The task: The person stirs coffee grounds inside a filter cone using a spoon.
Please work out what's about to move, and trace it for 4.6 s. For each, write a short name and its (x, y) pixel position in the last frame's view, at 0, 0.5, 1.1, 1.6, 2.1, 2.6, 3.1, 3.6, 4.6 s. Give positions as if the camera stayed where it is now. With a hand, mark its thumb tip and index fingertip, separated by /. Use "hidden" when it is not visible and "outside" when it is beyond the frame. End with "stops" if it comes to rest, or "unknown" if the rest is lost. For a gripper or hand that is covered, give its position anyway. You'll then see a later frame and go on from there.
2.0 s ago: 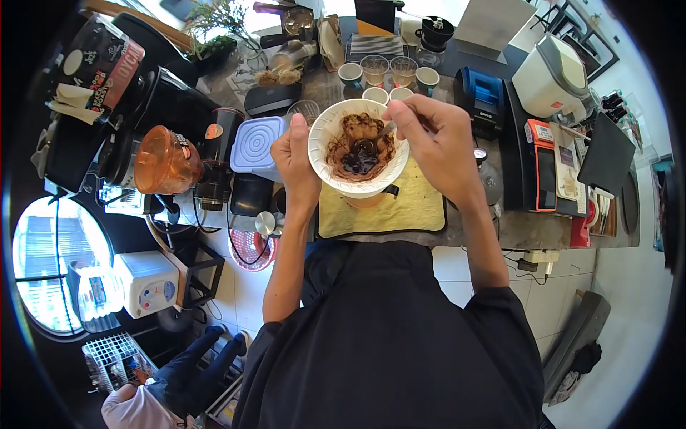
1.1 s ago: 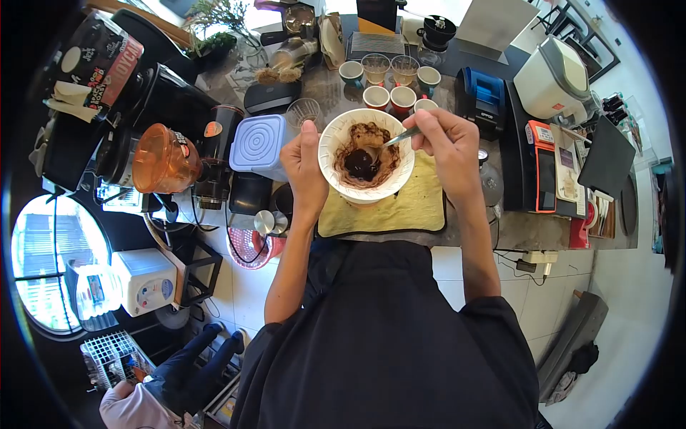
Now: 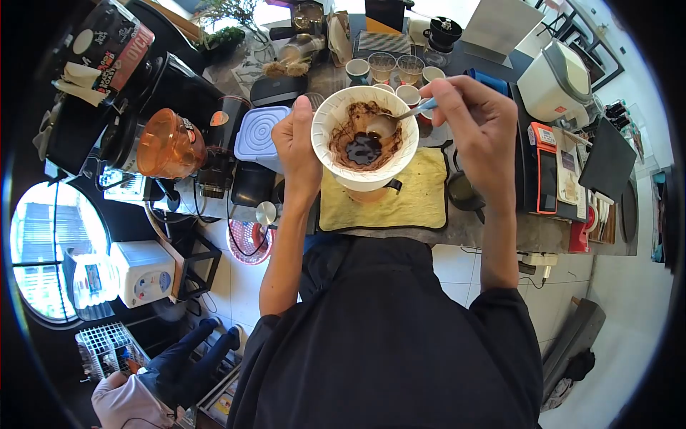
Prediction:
white filter cone with coffee grounds: (364, 137) (371, 141) (369, 140) (370, 156) (370, 162) stops
metal spoon: (405, 116) (402, 129) (395, 130) (396, 148) (391, 153) (388, 158) stops
left hand: (301, 99)/(324, 136) (311, 104)/(328, 142) (310, 106)/(325, 143) (321, 125)/(336, 156) (327, 136)/(343, 160) stops
right hand: (436, 85)/(421, 96) (430, 103)/(414, 112) (419, 108)/(410, 117) (433, 125)/(417, 133) (411, 138)/(405, 143) (412, 142)/(403, 149) (407, 144)/(401, 152) (406, 143)/(403, 148) (410, 152)/(403, 154)

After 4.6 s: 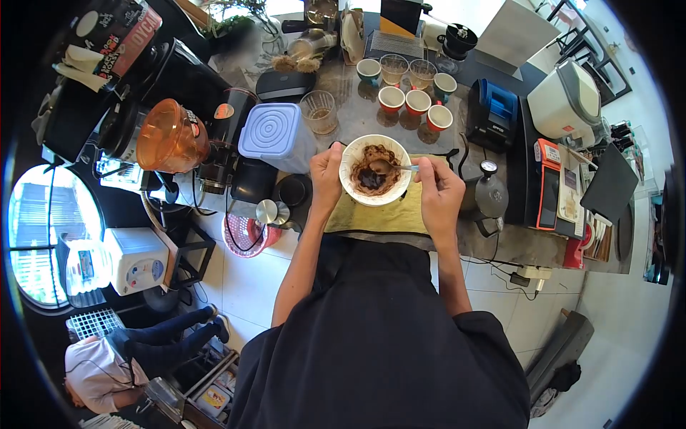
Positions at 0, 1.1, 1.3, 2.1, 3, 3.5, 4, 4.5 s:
right hand: (421, 162)/(413, 164) (419, 164)/(409, 167) (429, 162)/(418, 165) (436, 162)/(425, 163) (437, 162)/(425, 163) (424, 161)/(412, 165) (427, 162)/(416, 163) (440, 157)/(425, 160)

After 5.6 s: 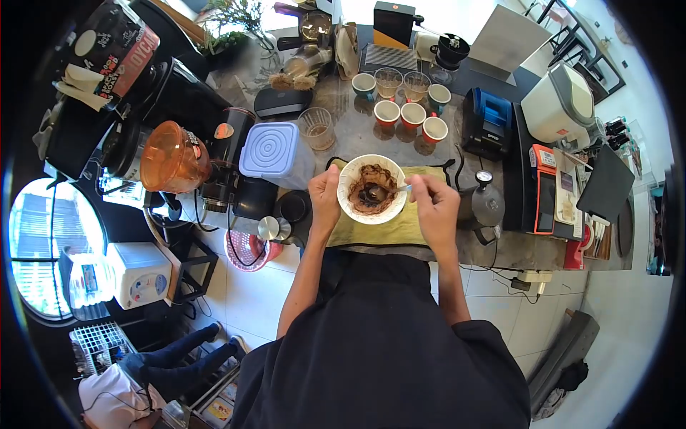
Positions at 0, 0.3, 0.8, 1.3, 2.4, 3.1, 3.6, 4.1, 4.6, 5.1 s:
metal spoon: (397, 190) (397, 188) (404, 184) (398, 190) (395, 173) (395, 171) (375, 169) (379, 166) (379, 166) (392, 180)
right hand: (416, 178)/(409, 181) (413, 176)/(405, 180) (433, 174)/(420, 176) (415, 180)/(406, 183) (402, 153)/(399, 165) (411, 142)/(408, 157) (370, 151)/(377, 155) (380, 135)/(385, 150) (390, 144)/(390, 153) (405, 172)/(402, 175)

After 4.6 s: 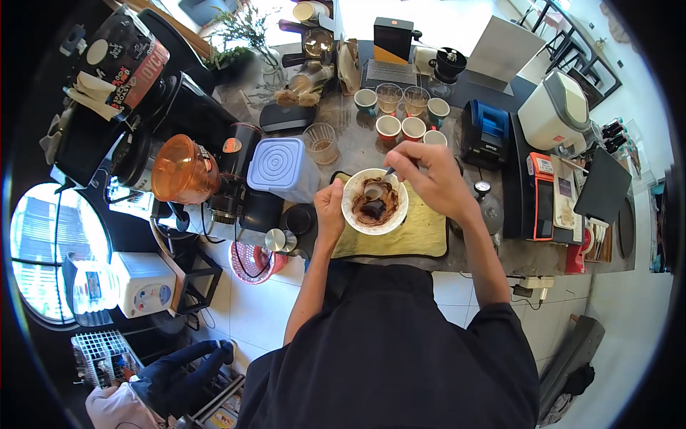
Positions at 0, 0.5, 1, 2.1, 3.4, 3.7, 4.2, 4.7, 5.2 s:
metal spoon: (382, 179) (394, 192) (398, 198) (400, 201) (400, 197) (398, 196) (391, 190) (398, 183) (394, 180)
left hand: (337, 181)/(349, 201) (337, 179)/(349, 201) (336, 180)/(345, 204) (337, 181)/(347, 204) (335, 179)/(347, 203) (335, 172)/(347, 197) (333, 161)/(344, 191) (334, 155)/(346, 186) (333, 155)/(348, 183)
right hand: (391, 159)/(392, 166) (406, 184)/(404, 187) (431, 184)/(418, 187) (414, 186)/(407, 192) (417, 189)/(412, 190) (404, 190)/(405, 192) (394, 181)/(397, 180) (398, 169)/(400, 167) (398, 168)/(400, 169)

